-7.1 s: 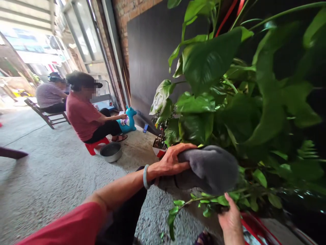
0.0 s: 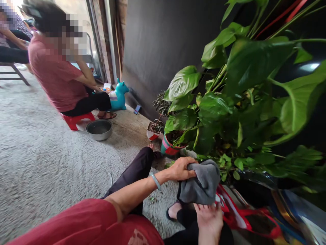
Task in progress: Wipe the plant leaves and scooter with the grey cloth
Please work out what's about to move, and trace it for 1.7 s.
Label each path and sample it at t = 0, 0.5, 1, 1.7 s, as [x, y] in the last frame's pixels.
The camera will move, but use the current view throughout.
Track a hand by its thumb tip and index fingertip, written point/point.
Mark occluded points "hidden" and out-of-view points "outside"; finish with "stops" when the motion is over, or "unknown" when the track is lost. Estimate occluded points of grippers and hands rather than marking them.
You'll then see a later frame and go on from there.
grey cloth: [200, 182] [198, 188] [198, 192] [179, 193]
left hand: [197, 174]/[200, 167] [196, 174]/[197, 168] [186, 174]/[186, 174] [197, 181]/[186, 181]
right hand: [219, 199]/[210, 198] [209, 193]/[211, 192] [225, 192]/[228, 194] [185, 188]/[195, 178]

